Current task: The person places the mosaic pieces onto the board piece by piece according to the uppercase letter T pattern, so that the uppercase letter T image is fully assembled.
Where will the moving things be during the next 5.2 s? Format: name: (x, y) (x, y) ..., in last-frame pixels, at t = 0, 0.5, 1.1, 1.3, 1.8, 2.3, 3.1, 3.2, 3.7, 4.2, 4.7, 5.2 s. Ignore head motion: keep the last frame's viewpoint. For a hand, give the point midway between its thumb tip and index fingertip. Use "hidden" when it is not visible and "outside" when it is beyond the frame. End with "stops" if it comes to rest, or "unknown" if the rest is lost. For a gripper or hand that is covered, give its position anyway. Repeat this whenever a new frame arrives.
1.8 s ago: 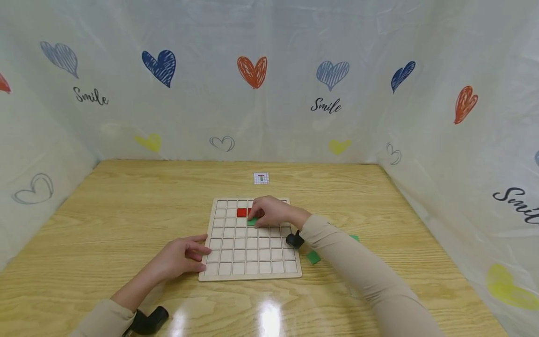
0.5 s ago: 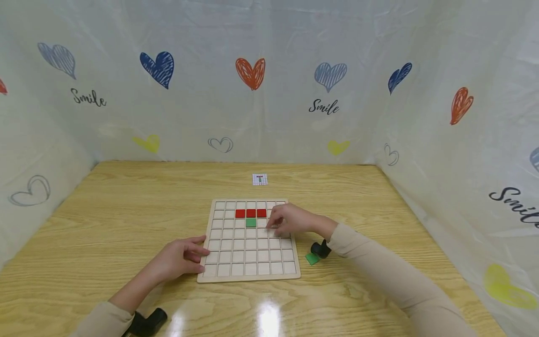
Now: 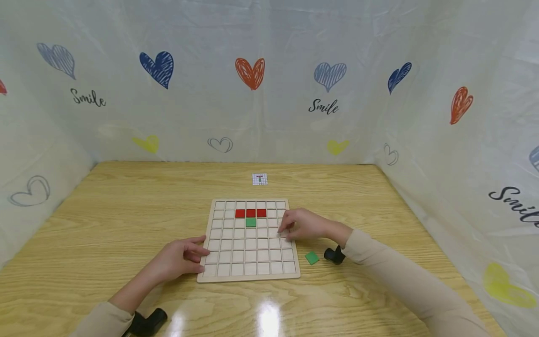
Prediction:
green square mosaic tile: (312, 257) (312, 257) (312, 257) (312, 257) (312, 257) (302, 248) (281, 241) (277, 240) (263, 234) (252, 231) stops
right hand: (280, 239) (291, 245) (301, 253) (304, 258) (309, 262) (299, 252) (276, 246) (273, 245) (259, 239) (248, 236) stops

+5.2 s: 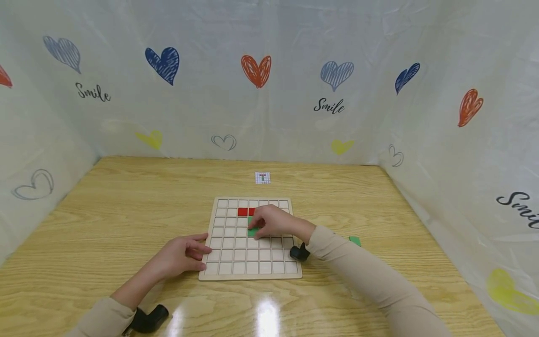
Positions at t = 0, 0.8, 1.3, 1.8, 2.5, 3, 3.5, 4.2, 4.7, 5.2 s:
green square mosaic tile: (355, 241) (355, 241) (355, 241) (355, 241) (355, 241) (355, 241) (355, 241) (350, 241) (333, 239) (313, 234)
right hand: (248, 237) (266, 238) (282, 237) (293, 236) (313, 235) (331, 237) (347, 240) (346, 244) (329, 241) (307, 237)

